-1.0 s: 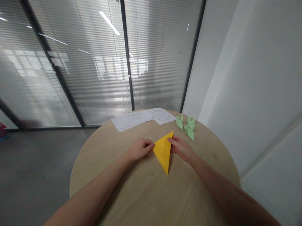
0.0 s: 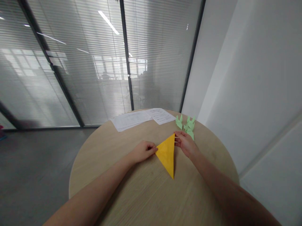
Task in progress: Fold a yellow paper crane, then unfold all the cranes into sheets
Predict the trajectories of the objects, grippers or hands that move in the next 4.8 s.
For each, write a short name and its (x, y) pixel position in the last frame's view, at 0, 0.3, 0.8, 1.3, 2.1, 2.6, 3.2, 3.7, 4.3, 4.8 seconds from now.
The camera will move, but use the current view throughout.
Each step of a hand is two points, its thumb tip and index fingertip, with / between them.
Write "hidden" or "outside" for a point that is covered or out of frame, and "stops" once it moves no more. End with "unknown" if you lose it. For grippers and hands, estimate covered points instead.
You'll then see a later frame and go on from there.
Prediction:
yellow folded origami paper: (168, 153) (162, 140) (161, 139) (161, 145) (161, 146) (163, 148) (165, 145) (157, 146) (157, 150) (155, 151)
left hand: (158, 149)/(152, 155) (155, 140)/(152, 146) (154, 138)/(152, 142) (156, 138)/(156, 139) (156, 139)/(157, 139) (158, 143)/(160, 139) (160, 151)/(162, 136) (155, 143)/(157, 137) (157, 146)/(161, 142) (153, 142)/(159, 138)
right hand: (174, 132)/(175, 133) (172, 134)/(171, 133) (167, 141)/(164, 138) (165, 145)/(161, 140) (165, 147)/(162, 140) (162, 147)/(159, 143) (163, 144)/(161, 139) (162, 145)/(160, 136) (165, 136)/(159, 138) (163, 142)/(158, 143)

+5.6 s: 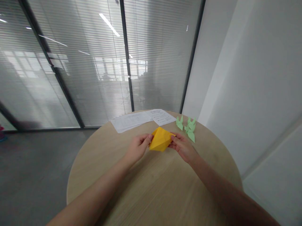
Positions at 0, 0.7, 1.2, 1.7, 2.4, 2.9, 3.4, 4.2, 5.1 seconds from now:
yellow folded origami paper: (161, 139) (156, 150) (156, 151) (157, 151) (166, 145) (159, 151) (155, 149) (153, 148) (157, 148)
left hand: (153, 136)/(155, 141) (153, 148)/(161, 151) (158, 149)/(161, 147) (159, 145)/(164, 147) (151, 135)/(149, 143) (156, 143)/(155, 149) (147, 145)/(148, 140) (145, 144)/(143, 143) (152, 149)/(152, 149)
right hand: (171, 136)/(167, 134) (166, 144)/(163, 139) (164, 147)/(161, 140) (164, 148)/(161, 141) (171, 136)/(170, 139) (163, 145)/(161, 141) (162, 145)/(164, 138) (161, 146)/(164, 139) (165, 146)/(164, 141)

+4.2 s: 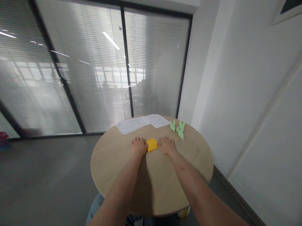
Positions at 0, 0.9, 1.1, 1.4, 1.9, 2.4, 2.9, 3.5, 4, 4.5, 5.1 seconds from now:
left hand: (145, 142)/(143, 141) (150, 145)/(150, 146) (150, 143)/(149, 144) (150, 143)/(147, 139) (152, 145)/(149, 142) (148, 143)/(147, 145) (148, 142)/(146, 143) (148, 141)/(145, 140) (147, 144)/(146, 142) (147, 142)/(146, 139) (144, 137)/(145, 137)
right hand: (158, 143)/(160, 138) (160, 143)/(160, 140) (161, 142)/(161, 138) (159, 142)/(160, 135) (159, 143)/(159, 141) (161, 141)/(162, 142) (160, 140)/(162, 140) (159, 141)/(161, 141) (158, 143)/(160, 142) (155, 139)/(157, 140) (155, 137)/(155, 136)

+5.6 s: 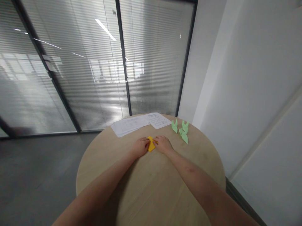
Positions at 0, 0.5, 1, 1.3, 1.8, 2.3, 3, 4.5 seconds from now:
left hand: (150, 144)/(152, 145) (152, 143)/(151, 137) (147, 143)/(146, 137) (146, 142)/(146, 138) (148, 137)/(149, 138) (147, 135)/(145, 140) (149, 137)/(147, 144) (144, 132)/(146, 137)
right hand: (153, 142)/(153, 141) (153, 142)/(155, 136) (154, 143)/(156, 138) (156, 144)/(156, 138) (155, 140)/(155, 137) (156, 137)/(155, 136) (157, 135)/(158, 138) (153, 140)/(152, 137)

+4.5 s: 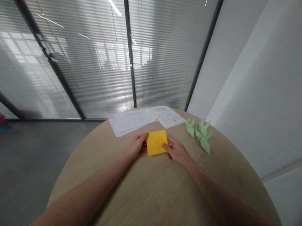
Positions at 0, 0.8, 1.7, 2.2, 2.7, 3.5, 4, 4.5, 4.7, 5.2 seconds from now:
yellow folded origami paper: (157, 143) (157, 145) (158, 147) (156, 143) (152, 139) (161, 154) (159, 152) (152, 143) (153, 142) (155, 143)
left hand: (149, 133)/(151, 139) (158, 140)/(161, 141) (160, 143)/(162, 142) (154, 138)/(158, 139) (150, 135)/(153, 135) (161, 149)/(162, 152) (159, 144)/(159, 147) (151, 135)/(153, 136) (151, 134)/(153, 135) (154, 138)/(156, 139)
right hand: (161, 145)/(160, 139) (166, 142)/(166, 135) (163, 146)/(161, 144) (163, 147)/(166, 132) (164, 149)/(163, 133) (163, 145)/(163, 146) (161, 148)/(160, 147) (161, 147)/(164, 150) (162, 147)/(165, 149) (161, 145)/(162, 147)

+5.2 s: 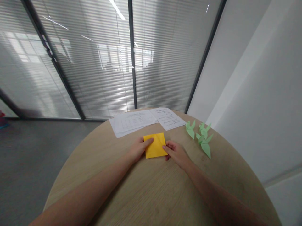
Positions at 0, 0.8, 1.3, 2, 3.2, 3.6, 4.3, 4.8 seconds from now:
yellow folded origami paper: (155, 145) (156, 152) (161, 140) (161, 149) (163, 145) (163, 147) (162, 149) (161, 152)
left hand: (155, 139)/(157, 140) (157, 142)/(155, 142) (156, 139)/(157, 136) (157, 142)/(159, 139) (157, 143)/(153, 138) (158, 143)/(153, 142) (154, 139)/(153, 145) (159, 144)/(156, 138)
right hand: (161, 147)/(162, 149) (161, 152)/(160, 153) (166, 142)/(166, 143) (165, 145)/(164, 139) (168, 140)/(170, 141) (164, 144)/(165, 139) (164, 145)/(164, 142) (162, 146)/(160, 144)

